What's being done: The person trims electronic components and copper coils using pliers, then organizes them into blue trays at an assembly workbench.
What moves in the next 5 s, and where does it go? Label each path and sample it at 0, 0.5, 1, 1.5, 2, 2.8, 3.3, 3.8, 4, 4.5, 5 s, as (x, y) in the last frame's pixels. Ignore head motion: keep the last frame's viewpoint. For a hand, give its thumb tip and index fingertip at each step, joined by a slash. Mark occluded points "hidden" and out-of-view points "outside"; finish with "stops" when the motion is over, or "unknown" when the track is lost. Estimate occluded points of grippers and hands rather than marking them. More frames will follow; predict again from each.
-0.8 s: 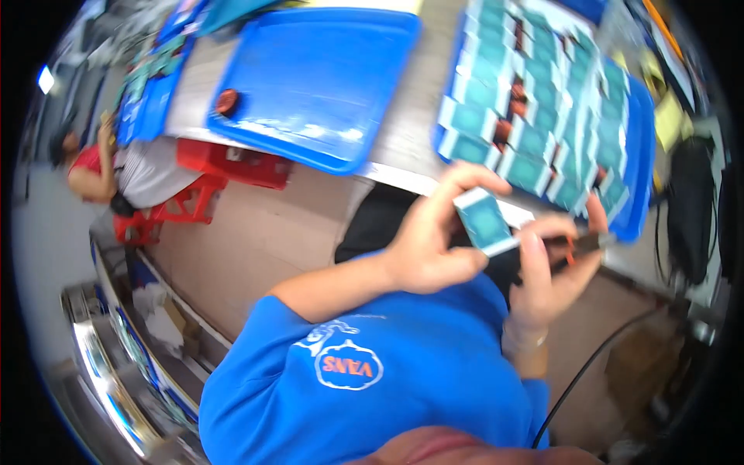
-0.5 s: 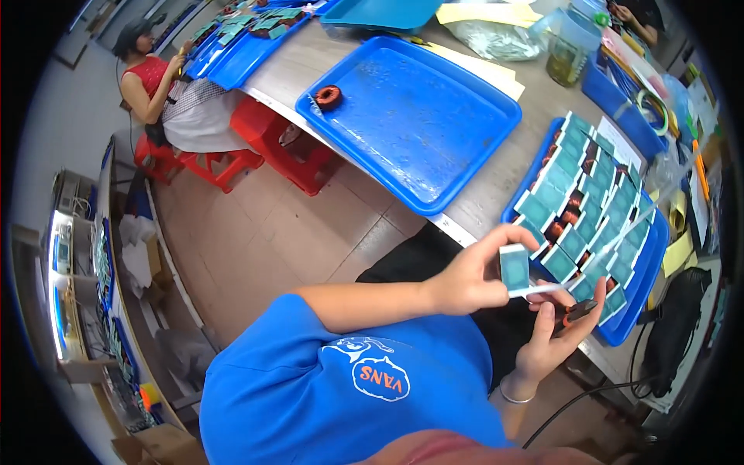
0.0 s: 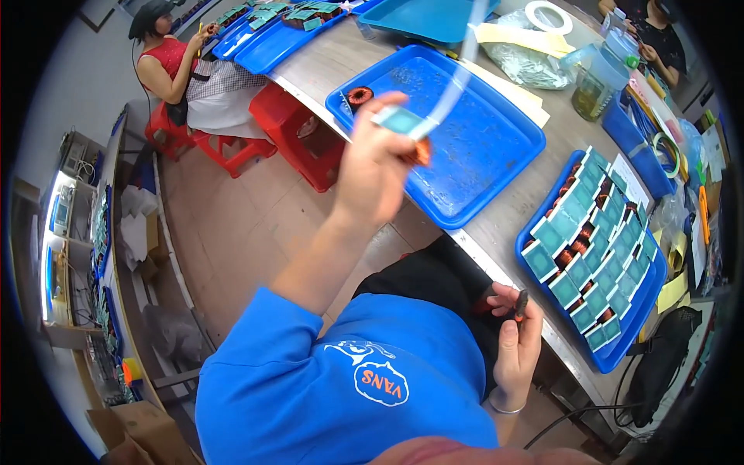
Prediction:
green-topped copper coil component with white tape: (400, 123) (490, 252) (490, 261) (487, 274) (504, 276) (610, 369) (607, 356) stops
black and orange cutting pliers: (520, 306) (527, 318) (502, 313) (499, 320) (545, 334) (611, 415) (612, 404) (620, 382) (622, 380) (618, 381) (603, 372)
long white tape strip: (463, 72) (583, 261) (598, 265) (591, 264) (616, 289) (658, 358) (655, 358) (662, 292) (663, 285) (659, 280) (643, 261)
left hand: (405, 138)/(406, 97) (485, 255)/(509, 222) (491, 286)/(513, 238) (487, 296)/(509, 256) (503, 298)/(523, 256) (607, 360)/(624, 363) (595, 315)/(614, 313) (287, 59)/(277, 48) (277, 75)/(270, 66) (293, 81)/(287, 74) (416, 104)/(414, 93)
right hand: (511, 321)/(515, 291) (498, 326)/(515, 299) (490, 326)/(506, 303) (490, 327)/(506, 304) (530, 333)/(544, 320) (608, 406)/(620, 399) (611, 396)/(621, 388) (620, 376)/(629, 366) (621, 371)/(631, 360) (614, 373)/(625, 362) (588, 366)/(605, 352)

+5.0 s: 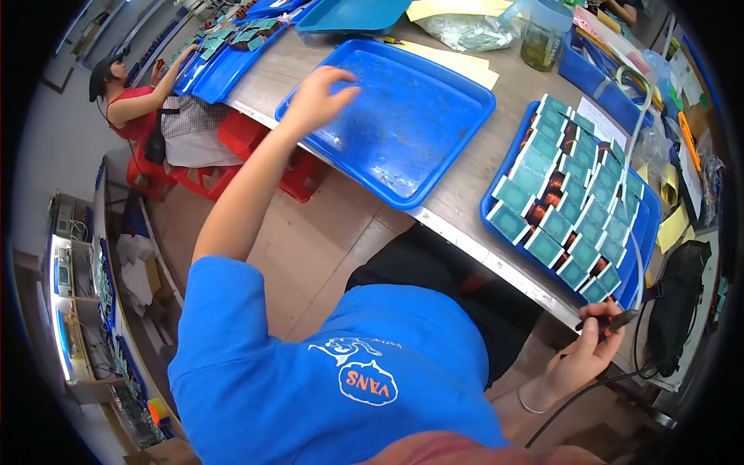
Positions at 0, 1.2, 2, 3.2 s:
black and orange cutting pliers: (609, 324) (587, 304) (598, 325) (611, 332)
long white tape strip: (628, 198) (614, 242) (643, 243) (658, 249)
copper ring coil on green board: (307, 101) (307, 101) (307, 101) (407, 131)
left hand: (357, 94)/(354, 84) (497, 296)/(504, 297) (384, 136)/(401, 116) (408, 148)/(417, 113)
right hand: (591, 321)/(607, 303) (543, 294)/(573, 287) (571, 310)/(597, 307) (589, 316)/(611, 310)

